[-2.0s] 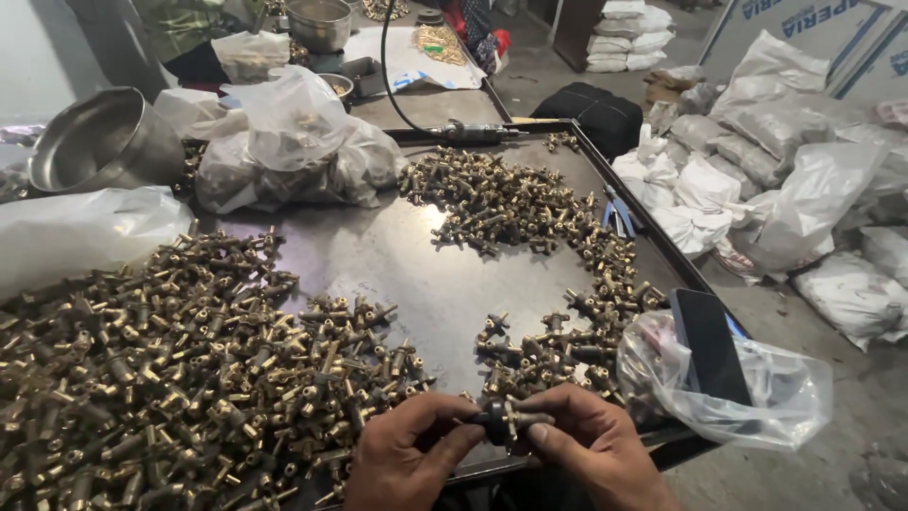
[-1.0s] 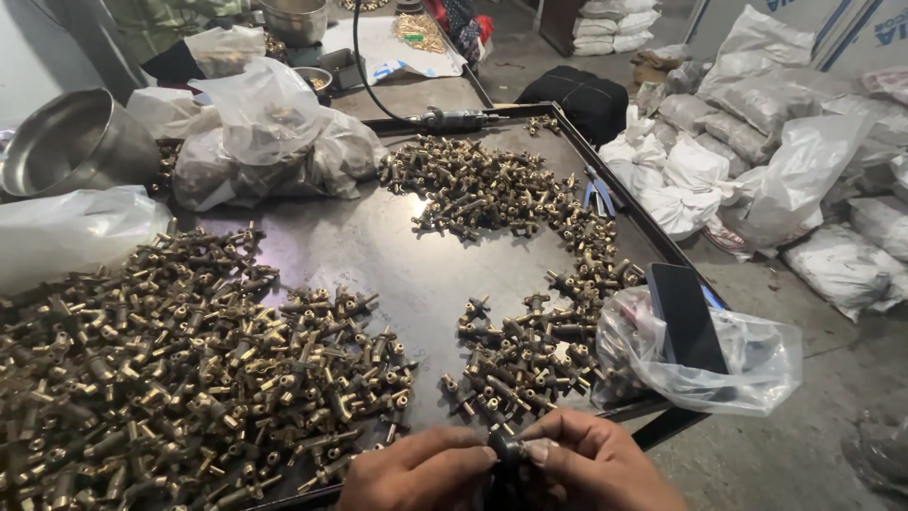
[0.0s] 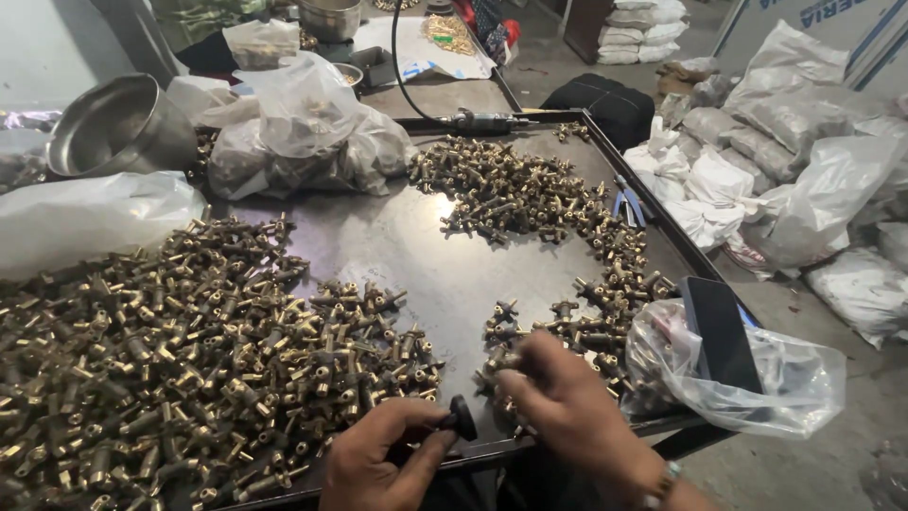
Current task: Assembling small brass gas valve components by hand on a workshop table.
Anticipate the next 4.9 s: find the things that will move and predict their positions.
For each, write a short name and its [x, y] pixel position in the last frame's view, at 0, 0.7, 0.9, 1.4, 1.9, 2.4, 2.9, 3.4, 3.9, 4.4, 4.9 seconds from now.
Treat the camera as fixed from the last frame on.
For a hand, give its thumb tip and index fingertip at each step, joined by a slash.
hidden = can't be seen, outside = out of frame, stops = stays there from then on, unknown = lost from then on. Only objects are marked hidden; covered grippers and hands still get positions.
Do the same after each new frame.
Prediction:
black round knob tool: [461, 419] [518, 416] [522, 416] [509, 437] [522, 424] [479, 407] [479, 402] [496, 392] [502, 422] [534, 418] [466, 390]
brass gas valve: [508, 363] [550, 419] [551, 415] [536, 434] [544, 426] hidden hidden hidden hidden hidden hidden
brass gas valve: [504, 311] [504, 311] [504, 311] [504, 311] [504, 311] [501, 297] [499, 285] [529, 391] [529, 414] [555, 420] [506, 334]
left hand: [446, 438]/[443, 420] [498, 432]/[496, 409] [503, 432]/[502, 406] [488, 436]/[493, 424] [492, 444]/[503, 423] [462, 422]/[457, 400] [463, 419]/[460, 400] [482, 409]/[481, 386] [484, 424]/[488, 413] [509, 438]/[514, 416] [465, 413]/[456, 395]
right hand: [506, 380]/[515, 371] [565, 428]/[552, 407] [566, 428]/[553, 406] [544, 456]/[541, 435] [561, 420]/[549, 419] [509, 304]/[488, 293] [494, 296]/[499, 289] [548, 395]/[538, 384] [544, 431]/[535, 418] [566, 417]/[550, 417] [538, 354]/[524, 329]

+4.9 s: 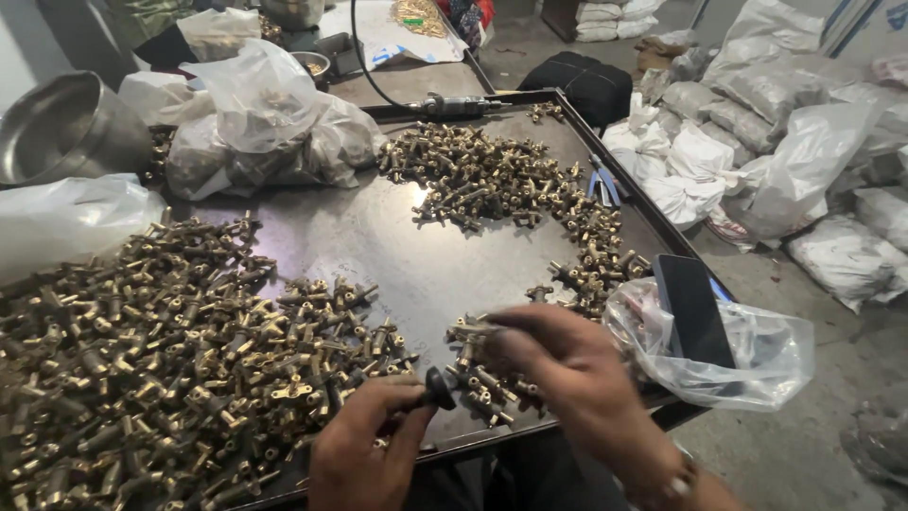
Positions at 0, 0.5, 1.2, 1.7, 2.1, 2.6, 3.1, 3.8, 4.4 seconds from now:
black round knob tool: [438, 389] [446, 400] [466, 380] [466, 379] [474, 391] [474, 423] [495, 414] [444, 403] [450, 413]
brass gas valve: hidden hidden [519, 349] [504, 377] [509, 392] [496, 423] [520, 414] [447, 293] hidden
brass gas valve: hidden hidden [473, 333] [473, 333] [473, 333] [473, 333] [473, 333] [473, 333] [460, 309]
left hand: [438, 413]/[429, 395] [433, 418]/[426, 400] [455, 400]/[449, 389] [452, 396]/[450, 382] [459, 408]/[460, 389] [454, 414]/[463, 406] [467, 432]/[474, 411] [429, 419]/[422, 400] [436, 427]/[430, 409]
right hand: [508, 350]/[494, 324] [469, 316]/[458, 308] [531, 332]/[518, 347] [521, 384]/[509, 363] [526, 401]/[519, 379] [512, 434]/[508, 421] [528, 415]/[519, 411] [493, 310]/[475, 272] [460, 320]/[472, 308]

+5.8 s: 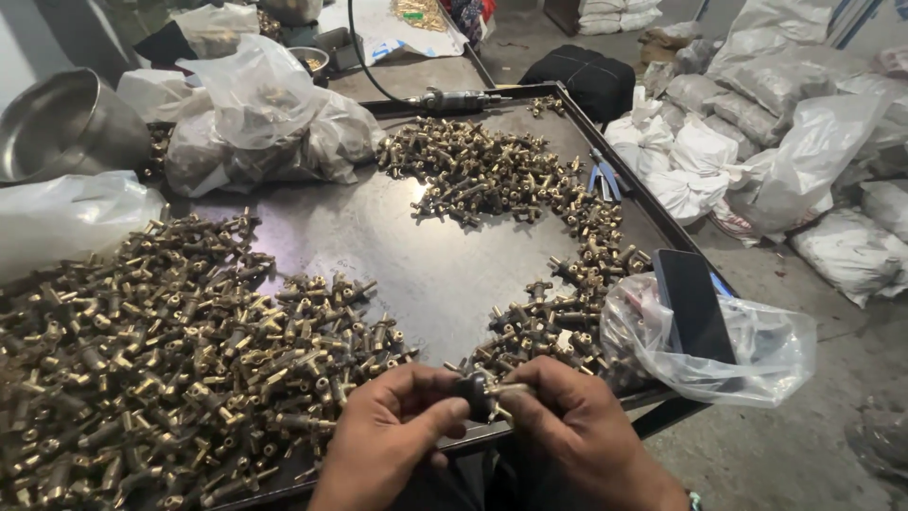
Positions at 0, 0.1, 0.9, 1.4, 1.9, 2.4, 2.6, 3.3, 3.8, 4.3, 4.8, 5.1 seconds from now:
black round knob tool: [475, 396] [483, 396] [445, 387] [443, 402] [448, 399] [456, 392] [481, 395] [522, 405] [515, 425] [511, 445] [518, 442] [476, 428]
brass gas valve: [505, 393] [509, 396] [534, 356] hidden hidden hidden hidden hidden hidden hidden hidden hidden
brass gas valve: hidden hidden hidden [470, 381] [461, 365] [506, 362] [524, 387] [549, 402] [536, 423] [542, 446] [544, 444] [529, 374]
left hand: [456, 406]/[461, 388] [464, 412]/[464, 388] [442, 409]/[433, 391] [430, 419]/[422, 401] [432, 420]/[426, 403] [442, 411]/[436, 391] [464, 410]/[458, 389] [498, 420]/[495, 393] [494, 440]/[490, 418] [488, 449]/[495, 416] [493, 464]/[497, 439] [461, 453]/[460, 427]
right hand: [508, 403]/[504, 405] [515, 395]/[514, 414] [537, 346]/[521, 354] [456, 394]/[461, 374] [457, 377]/[472, 358] [507, 377]/[509, 356] [534, 386]/[521, 393] [551, 404]/[533, 407] [547, 423]/[532, 421] [551, 464]/[540, 438] [556, 445]/[543, 441] [535, 380]/[525, 360]

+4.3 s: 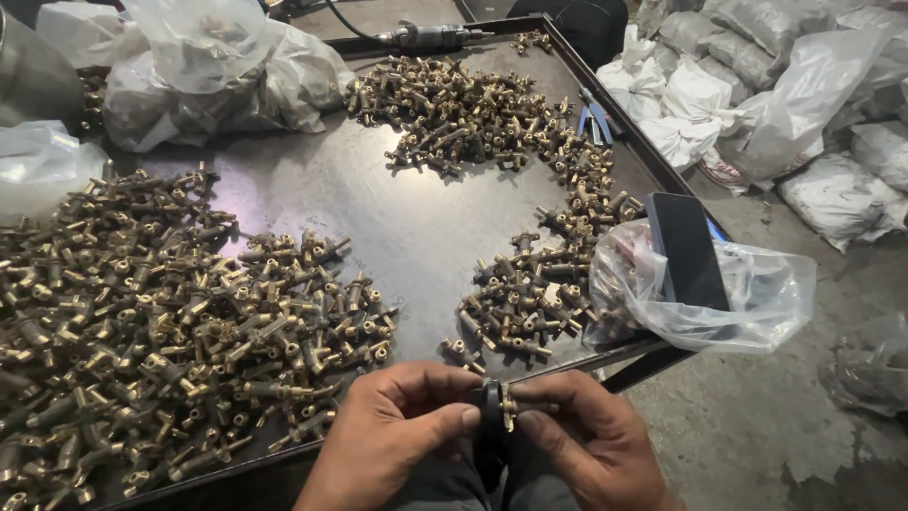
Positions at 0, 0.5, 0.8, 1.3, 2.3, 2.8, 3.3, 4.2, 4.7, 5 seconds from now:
black round knob tool: [490, 407] [496, 404] [452, 392] [432, 390] [457, 387] [479, 392] [423, 368] [433, 354] [448, 365] [454, 383]
brass gas valve: [522, 406] [525, 404] [509, 334] hidden hidden hidden hidden hidden hidden hidden
brass gas valve: [461, 355] [461, 355] [461, 355] [446, 353] [490, 381] [512, 387] [380, 260] hidden hidden hidden
brass gas valve: hidden hidden hidden hidden [461, 326] [461, 326] [466, 333] [474, 343] [484, 362] [478, 378]
left hand: [466, 413]/[473, 378] [471, 427]/[475, 403] [438, 417]/[435, 391] [412, 413]/[405, 389] [434, 399]/[433, 377] [455, 414]/[456, 385] [409, 389]/[400, 370] [417, 371]/[412, 354] [432, 383]/[430, 360] [434, 388]/[437, 374]
right hand: [532, 424]/[521, 398] [537, 404]/[524, 401] [514, 340]/[505, 319] [442, 369]/[460, 346] [493, 399]/[481, 376] [513, 398]/[499, 385] [443, 311]/[431, 245] [481, 359]/[471, 340] [496, 376]/[484, 366] [499, 388]/[486, 363]

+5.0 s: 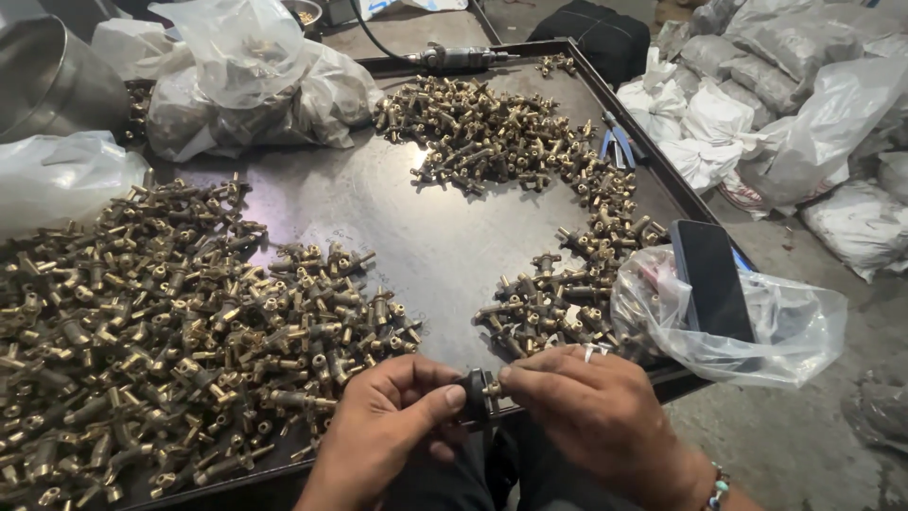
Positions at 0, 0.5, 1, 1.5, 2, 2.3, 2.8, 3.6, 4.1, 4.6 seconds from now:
black round knob tool: [475, 395] [501, 397] [454, 372] [458, 382] [465, 368] [477, 370] [479, 388] [461, 378] [457, 374] [454, 371]
brass gas valve: [501, 390] [530, 391] [400, 302] hidden hidden hidden hidden hidden hidden hidden
brass gas valve: hidden hidden hidden hidden [516, 330] [514, 363] [506, 385] [533, 350] hidden hidden
left hand: [456, 399]/[459, 385] [470, 415]/[478, 389] [436, 389]/[435, 370] [441, 398]/[437, 377] [452, 388]/[448, 369] [463, 388]/[461, 366] [458, 396]/[463, 378] [453, 396]/[448, 379] [432, 386]/[432, 371] [437, 385]/[437, 379]
right hand: [521, 401]/[510, 376] [543, 391]/[528, 396] [480, 319]/[456, 288] [481, 301]/[492, 290] [539, 325]/[524, 322] [537, 346]/[525, 367] [518, 386]/[502, 372] [546, 351]/[537, 374] [485, 309]/[482, 285] [495, 363]/[506, 334]

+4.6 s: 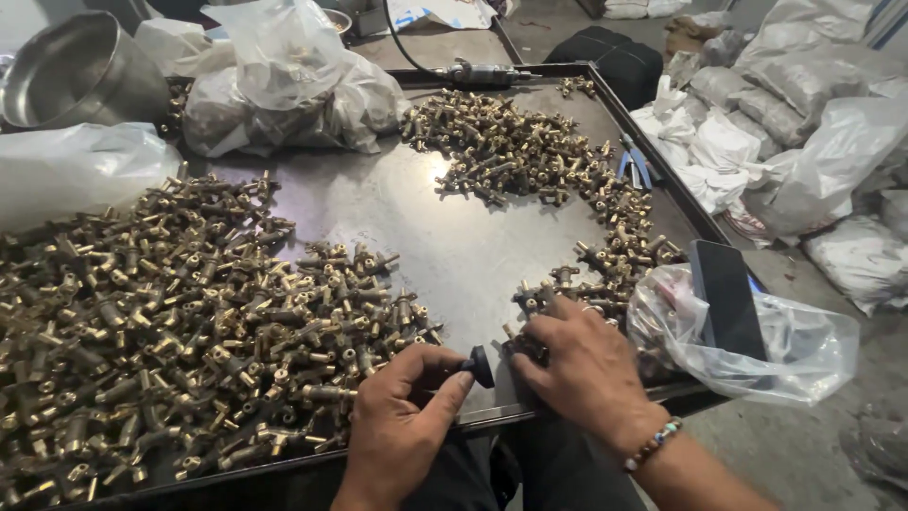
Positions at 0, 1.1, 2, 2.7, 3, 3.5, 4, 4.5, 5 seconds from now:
black round knob tool: [480, 366] [497, 362] [504, 372] [519, 375] [524, 382] [531, 393] [483, 374] [478, 369] [492, 355]
brass gas valve: [522, 345] [526, 365] [525, 372] [537, 374] [542, 383] [549, 396] [514, 290] hidden hidden
brass gas valve: hidden hidden hidden hidden hidden hidden [549, 373] [513, 361] [525, 340]
left hand: [463, 379]/[463, 373] [481, 370]/[480, 354] [485, 379]/[484, 362] [499, 386]/[499, 366] [499, 397]/[502, 377] [508, 408]/[511, 391] [466, 387]/[466, 365] [463, 381]/[459, 366] [477, 371]/[474, 354]
right hand: [516, 362]/[528, 335] [540, 361]/[515, 366] [534, 372]/[516, 365] [543, 359]/[527, 361] [549, 375]/[533, 377] [567, 411]/[554, 389] [552, 318]/[533, 274] [525, 372]/[516, 359] [536, 333]/[520, 323]

